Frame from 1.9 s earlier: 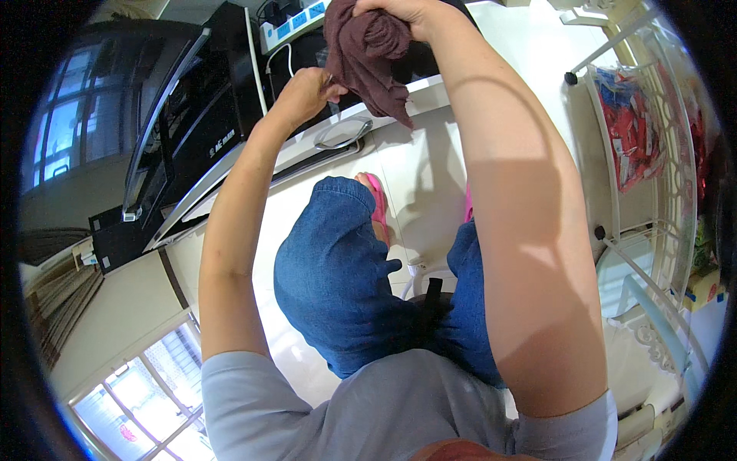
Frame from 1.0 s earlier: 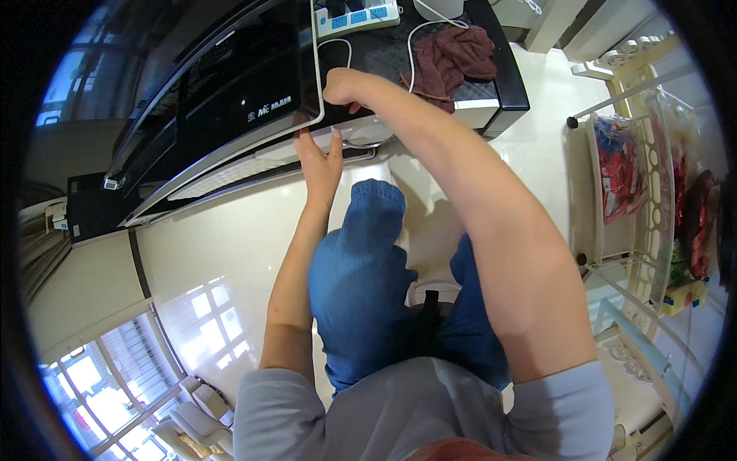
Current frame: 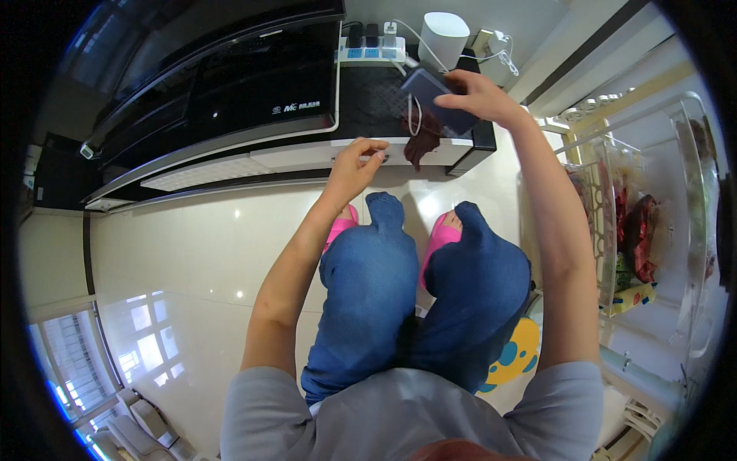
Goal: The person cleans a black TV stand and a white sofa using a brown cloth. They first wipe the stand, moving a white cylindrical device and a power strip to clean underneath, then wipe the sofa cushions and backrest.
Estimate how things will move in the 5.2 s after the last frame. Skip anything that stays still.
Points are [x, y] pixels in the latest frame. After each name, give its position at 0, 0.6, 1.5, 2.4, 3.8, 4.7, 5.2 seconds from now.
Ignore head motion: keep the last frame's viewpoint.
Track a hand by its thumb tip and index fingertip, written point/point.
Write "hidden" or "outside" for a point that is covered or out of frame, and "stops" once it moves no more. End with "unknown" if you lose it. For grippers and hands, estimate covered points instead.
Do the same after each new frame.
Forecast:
brown cloth: [421, 138] [437, 96] [359, 112] [242, 215] [252, 88] stops
dark gray power bank: [439, 100] [649, 218] [542, 156] [518, 153] [541, 181] [447, 118] [446, 116]
white charging cable: [412, 104] [564, 101] [453, 116] [433, 125] [451, 99] [397, 89] [391, 95]
left hand: [380, 155]/[385, 146] [455, 142]/[459, 124] [394, 147]/[393, 122] [247, 189]/[240, 189] [447, 127]/[445, 111] [364, 85]/[362, 85] [357, 77]/[356, 78]
right hand: [436, 102]/[440, 79] [665, 225]/[654, 206] [556, 152]/[541, 151] [520, 144]/[507, 138] [556, 173]/[520, 152] [451, 133]/[453, 106] [447, 135]/[449, 106]

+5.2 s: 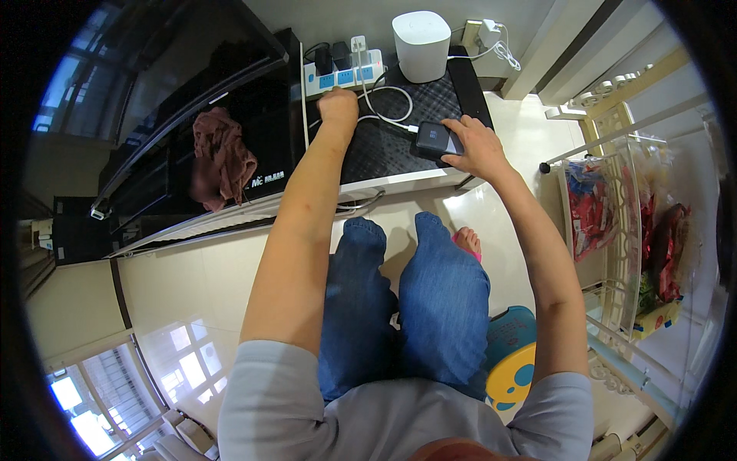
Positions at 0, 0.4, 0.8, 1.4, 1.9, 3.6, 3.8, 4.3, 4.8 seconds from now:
brown cloth: [221, 158] [221, 158] [221, 158] [221, 158] [221, 158] [429, 215] [469, 165] [430, 189] [472, 133]
dark gray power bank: [440, 142] [436, 140] [410, 124] [354, 117] [333, 133] [331, 148] stops
white charging cable: [382, 113] [370, 114] [353, 107] [319, 100] [326, 93] stops
left hand: [341, 102]/[340, 102] [337, 116]/[333, 114] [345, 138]/[342, 133] [346, 161]/[347, 156] [353, 178]/[348, 171] [390, 254]/[397, 213] [383, 248]/[390, 214] [372, 251]/[377, 216] [365, 252]/[368, 215]
right hand: [447, 158]/[444, 124] [447, 157]/[442, 122] [420, 140]/[415, 108] [359, 134]/[370, 108] [325, 132]/[341, 118] [459, 175]/[454, 165] [478, 152]/[496, 146] [448, 177]/[465, 182] [469, 127]/[478, 121]

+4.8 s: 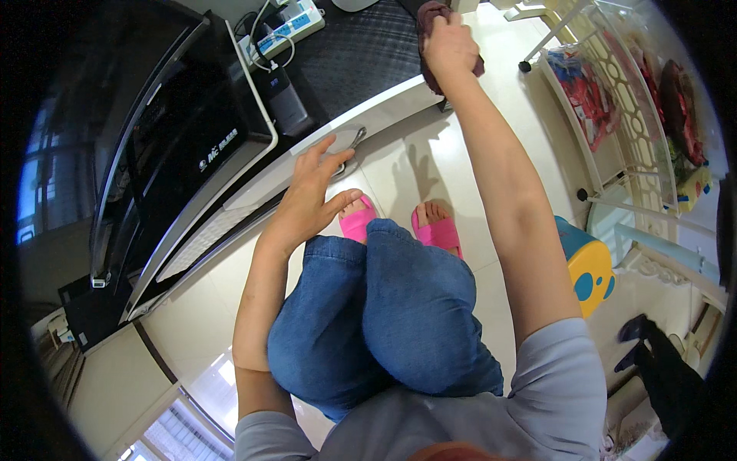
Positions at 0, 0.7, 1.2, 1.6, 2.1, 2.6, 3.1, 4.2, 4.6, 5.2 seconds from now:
brown cloth: [433, 35] [355, 150] [247, 142] [155, 204] [247, 151] [180, 190] [275, 164] [291, 186] [286, 126] [227, 147]
left hand: [362, 196]/[351, 154] [357, 181]/[342, 148] [252, 155]/[252, 127] [143, 233]/[126, 223] [268, 173]/[257, 154] [154, 217]/[139, 203] [285, 181]/[278, 159] [274, 191]/[272, 169] [267, 110]/[231, 68] [180, 148]/[195, 132]
right hand: [428, 37]/[435, 29] [344, 129]/[341, 117] [230, 146]/[235, 132] [199, 205]/[190, 170] [252, 172]/[257, 141] [193, 135]/[203, 106] [242, 123]/[251, 103] [284, 103]/[294, 95] [289, 71]/[261, 100] [188, 152]/[208, 138]

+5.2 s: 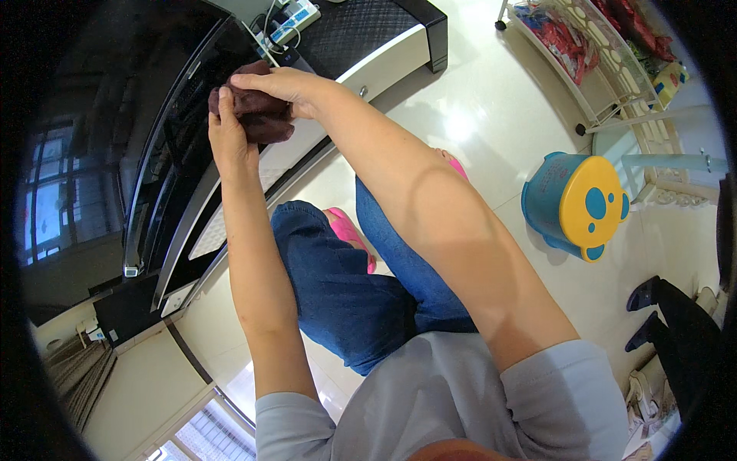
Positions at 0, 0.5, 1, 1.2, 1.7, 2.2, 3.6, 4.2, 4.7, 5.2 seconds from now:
brown cloth: [256, 106] [294, 71] [394, 79] [397, 83] [354, 83] [386, 22] [274, 177] [363, 122] [297, 186] [221, 274]
left hand: [224, 88]/[233, 84] [230, 102]/[223, 91] [280, 177]/[265, 146] [291, 182]/[274, 150] [322, 197]/[309, 159] [327, 212]/[316, 169] [285, 193]/[284, 175] [308, 199]/[318, 196] [287, 222]/[289, 219] [191, 286]/[205, 259]
right hand: [232, 83]/[243, 87] [285, 70]/[294, 55] [382, 79]/[417, 74] [382, 89]/[413, 81] [360, 102]/[363, 85] [390, 6]/outside [271, 169]/[273, 163] [357, 124]/[367, 107] [294, 181]/[290, 173] [203, 262]/[210, 251]

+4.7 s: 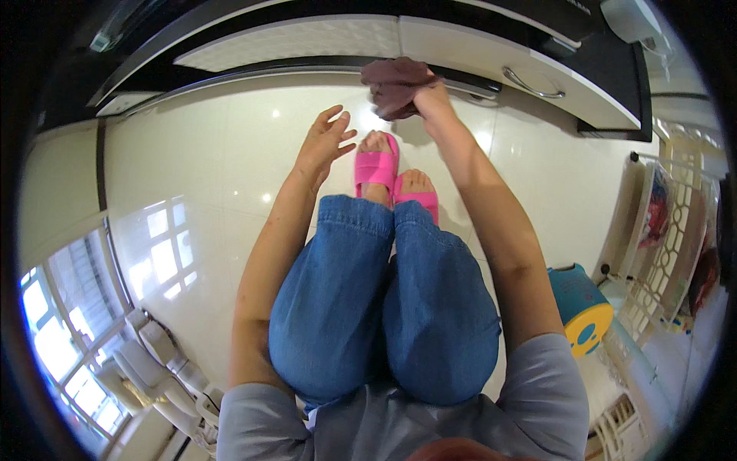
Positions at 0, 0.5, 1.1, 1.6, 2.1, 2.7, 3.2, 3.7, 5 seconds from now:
brown cloth: [395, 86] [247, 137] [143, 346] [169, 382] [240, 452] outside outside [253, 457] [202, 434]
left hand: [349, 113]/[344, 108] [163, 129]/[231, 81] [137, 360]/[126, 340] [163, 400]/[164, 382] [236, 458]/[234, 453] outside outside [250, 458]/[251, 459] [198, 438]/[202, 436]
right hand: [399, 79]/[400, 67] [243, 88]/[254, 73] [122, 353]/[118, 321] [154, 385]/[153, 370] [229, 455]/[231, 451] [262, 460]/[265, 458] [267, 457]/[268, 455] [243, 449]/[245, 443] [193, 420]/[196, 418]

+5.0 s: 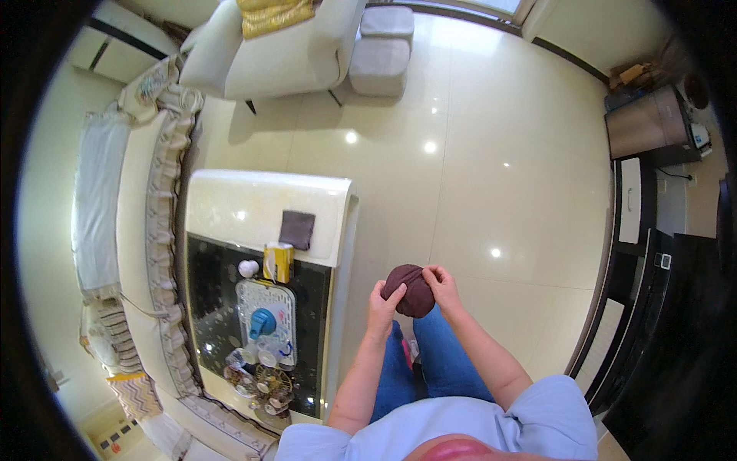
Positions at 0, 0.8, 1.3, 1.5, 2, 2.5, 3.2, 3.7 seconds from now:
brown cloth: [409, 290] [404, 112] [409, 191] [403, 214] [322, 197] [417, 29] outside outside
left hand: [399, 283]/[394, 282] [410, 96]/[404, 113] [381, 177]/[390, 187] [374, 218]/[383, 217] [321, 190]/[312, 200] [438, 26]/[420, 24] outside outside
right hand: [426, 268]/[422, 267] [421, 107]/[412, 110] [399, 173]/[402, 181] [389, 201]/[396, 204] [345, 169]/[350, 166] [425, 23]/[417, 32] outside outside

